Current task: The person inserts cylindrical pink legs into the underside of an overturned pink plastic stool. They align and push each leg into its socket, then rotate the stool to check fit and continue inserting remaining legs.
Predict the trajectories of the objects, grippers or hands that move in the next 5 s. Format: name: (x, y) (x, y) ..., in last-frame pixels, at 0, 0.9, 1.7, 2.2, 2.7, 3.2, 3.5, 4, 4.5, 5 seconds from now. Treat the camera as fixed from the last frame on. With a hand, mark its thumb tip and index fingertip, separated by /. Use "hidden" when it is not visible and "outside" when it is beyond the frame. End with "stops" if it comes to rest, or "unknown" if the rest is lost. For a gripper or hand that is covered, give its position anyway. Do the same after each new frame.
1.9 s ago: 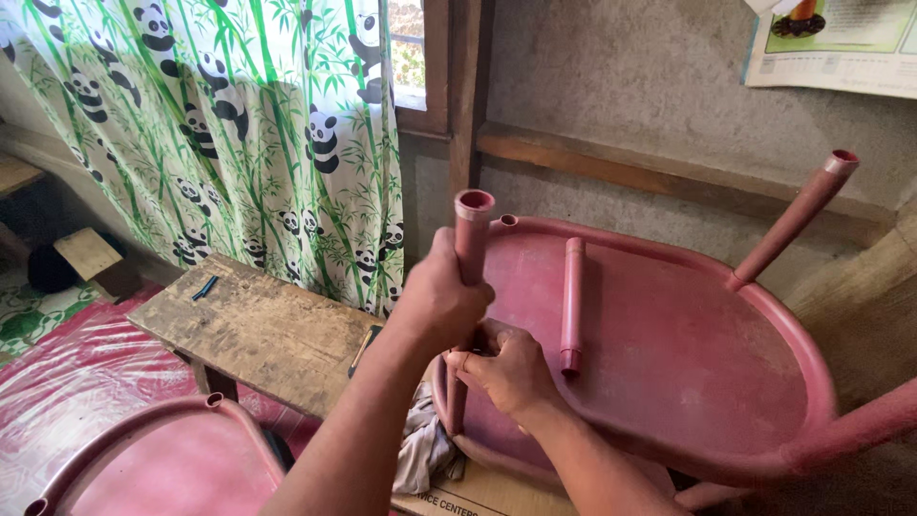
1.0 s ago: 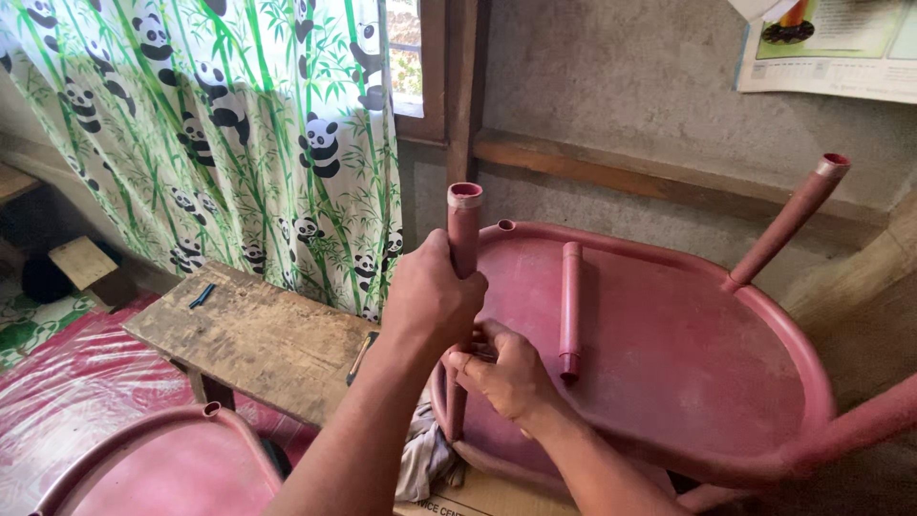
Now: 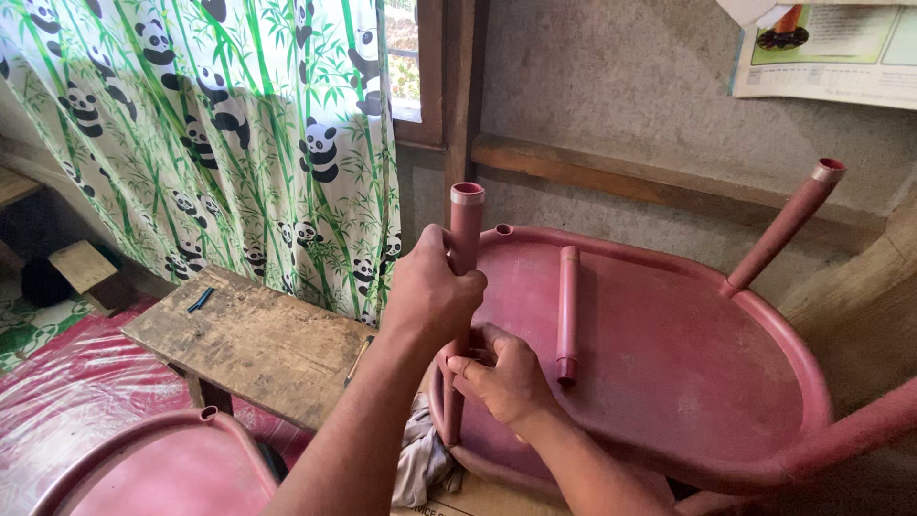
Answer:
left hand: (471, 273)/(452, 251) (477, 263)/(451, 246) (473, 267)/(453, 255) (475, 275)/(449, 262) (474, 270)/(434, 250) (472, 265)/(427, 238) (463, 259)/(428, 241) (472, 266)/(439, 250) stops

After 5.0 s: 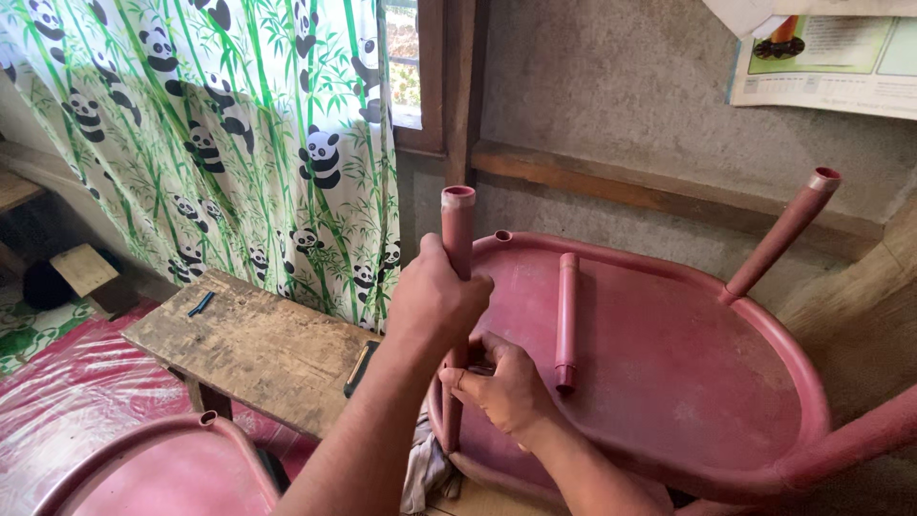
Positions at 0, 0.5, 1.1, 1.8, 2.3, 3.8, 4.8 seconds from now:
left hand: (477, 278)/(444, 261) (481, 287)/(454, 277) (483, 282)/(450, 271) (475, 272)/(437, 254) (478, 274)/(450, 260) (471, 277)/(450, 259) (474, 269)/(442, 254)

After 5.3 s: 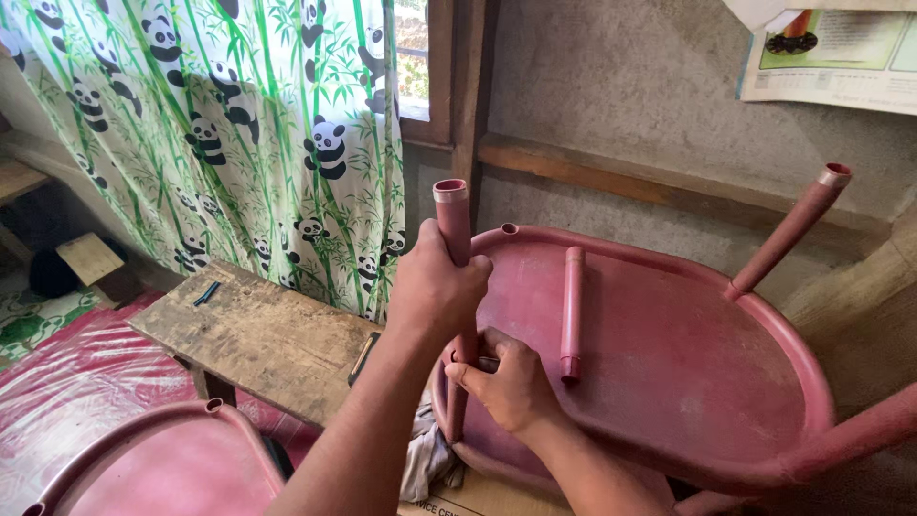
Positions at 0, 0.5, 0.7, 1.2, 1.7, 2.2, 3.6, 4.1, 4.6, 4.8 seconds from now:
pink tube leg with taped end: (458, 271) (466, 272) (460, 268) (458, 270) (456, 273) (471, 270) (464, 273) (477, 272) (462, 270) (464, 275)
left hand: (479, 262)/(447, 250) (493, 271)/(455, 255) (477, 266)/(443, 247) (490, 265)/(443, 230) (471, 264)/(445, 222) (485, 263)/(460, 235) (490, 254)/(460, 245) (497, 260)/(475, 253) (484, 250)/(467, 244) (488, 261)/(470, 244)
right hand: (450, 369)/(457, 360) (449, 370)/(459, 361) (450, 372)/(462, 361) (447, 369)/(457, 358) (445, 370)/(453, 362) (448, 359)/(460, 355) (445, 379)/(459, 368) (445, 348)/(454, 355) (451, 356)/(462, 346) (452, 361)/(464, 347)

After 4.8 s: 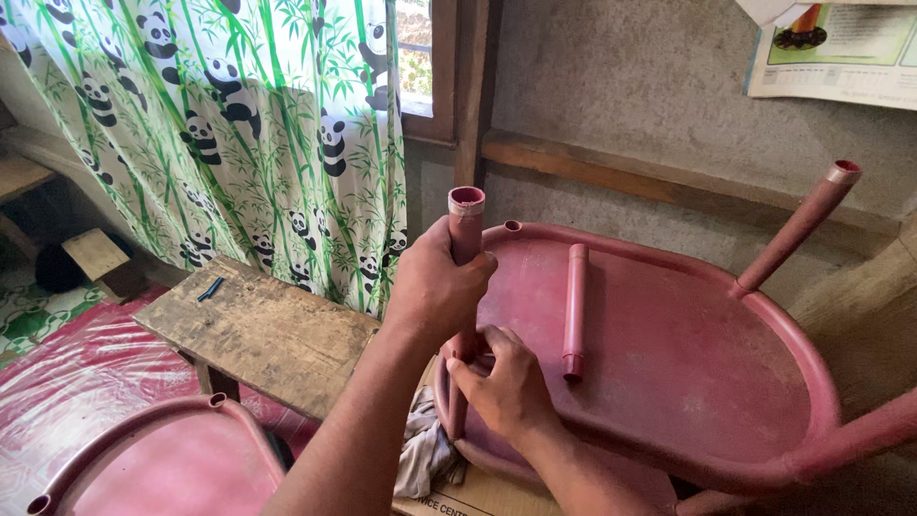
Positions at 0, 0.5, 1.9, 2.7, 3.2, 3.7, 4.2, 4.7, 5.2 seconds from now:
pink plastic stool: (646, 355) (646, 355) (646, 355) (646, 355) (646, 355) (599, 356) (603, 352) (604, 346) (636, 352)
pink tube leg with taped end: (464, 272) (473, 285) (482, 287) (472, 282) (472, 282) (471, 286) (484, 301) (498, 309) (520, 330)
left hand: (489, 258)/(471, 242) (516, 259)/(481, 243) (511, 281)/(502, 281) (457, 326)/(458, 300) (444, 308)/(427, 323) (466, 325)/(477, 337) (475, 343)/(485, 354) (484, 347)/(493, 358) (426, 365)/(440, 395)
right hand: (453, 359)/(465, 345) (454, 351)/(464, 346) (468, 354)/(475, 340) (579, 368)/(603, 392) (745, 442)/(793, 515) (731, 447)/(772, 442) (752, 434)/(786, 423) (761, 422)/(794, 408) (639, 423)/(627, 448)

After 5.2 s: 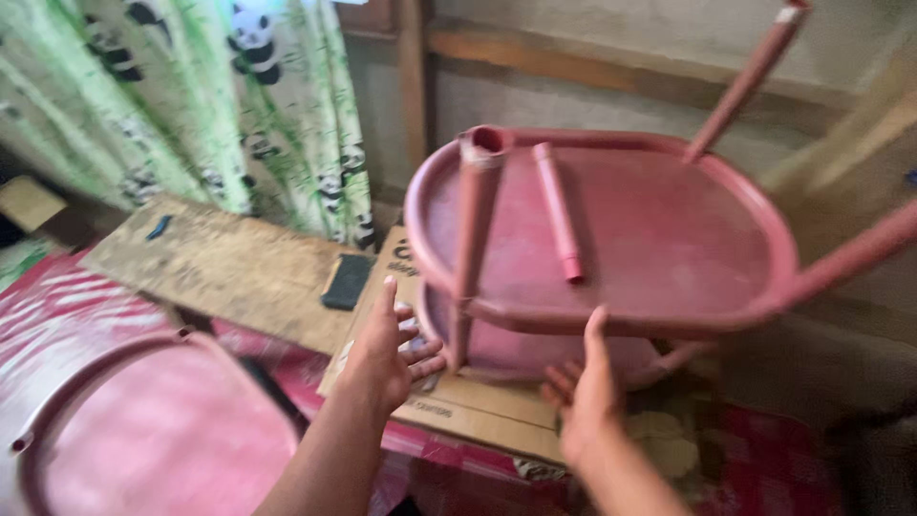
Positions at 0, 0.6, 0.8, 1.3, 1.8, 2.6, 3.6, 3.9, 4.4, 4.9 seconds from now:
pink plastic stool: (599, 251) (599, 251) (599, 251) (599, 251) (599, 251) (599, 251) (587, 257) (576, 263) (555, 260) (557, 261)
pink tube leg with taped end: (476, 218) (476, 218) (476, 218) (476, 218) (476, 218) (476, 218) (480, 245) (475, 259) (495, 277) (519, 289)
crumpled whitish rag: (394, 361) (394, 361) (394, 361) (371, 338) (346, 283) (330, 285) stops
left hand: (389, 284)/(409, 314) (350, 359)/(341, 355) (355, 361)/(330, 353) (382, 367)/(368, 357) (345, 300)/(334, 276) (391, 241)/(434, 262) (456, 287)/(466, 303) (449, 294)/(460, 316) (457, 319)/(468, 335) (475, 327)/(484, 342)
right hand: (599, 317)/(590, 344) (419, 371)/(441, 367) (410, 362)/(442, 357) (403, 350)/(414, 342) (373, 296)/(380, 272) (536, 350)/(522, 356) (579, 318)/(582, 308) (578, 329)/(577, 319) (590, 325)/(586, 320) (608, 326)/(603, 325)

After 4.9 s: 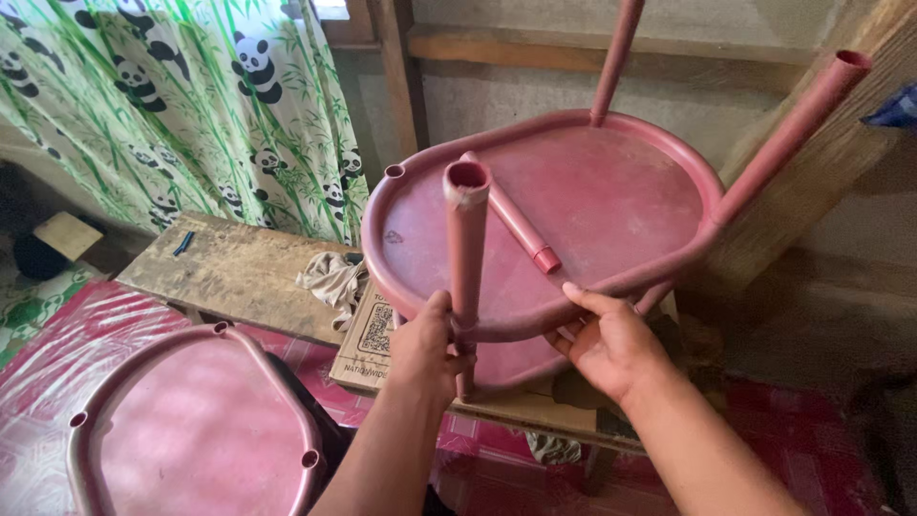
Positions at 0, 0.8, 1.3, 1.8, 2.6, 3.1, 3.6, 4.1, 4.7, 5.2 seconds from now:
pink plastic stool: (542, 239) (546, 235) (551, 237) (547, 243) (557, 257) (532, 249) (534, 243) (544, 243) (536, 245) (532, 245)
pink tube leg with taped end: (466, 247) (497, 243) (518, 251) (537, 258) (524, 269) (526, 269) (584, 264) (650, 255) stops
left hand: (446, 296)/(458, 312) (469, 294)/(481, 315) (429, 257)/(442, 283) (366, 190)/(398, 206) (400, 215)/(401, 213) (377, 237)/(375, 229) (404, 272)/(401, 271) (443, 295)/(438, 291) (430, 284)/(411, 292) (401, 233)/(393, 246)
right hand: (573, 287)/(571, 288) (593, 271)/(582, 260) (603, 275)/(590, 285) (583, 289)/(557, 326) (501, 309)/(479, 313) (506, 313)/(499, 318) (551, 310)/(537, 307) (597, 303)/(584, 302) (647, 338)/(613, 351) (566, 309)/(599, 318)

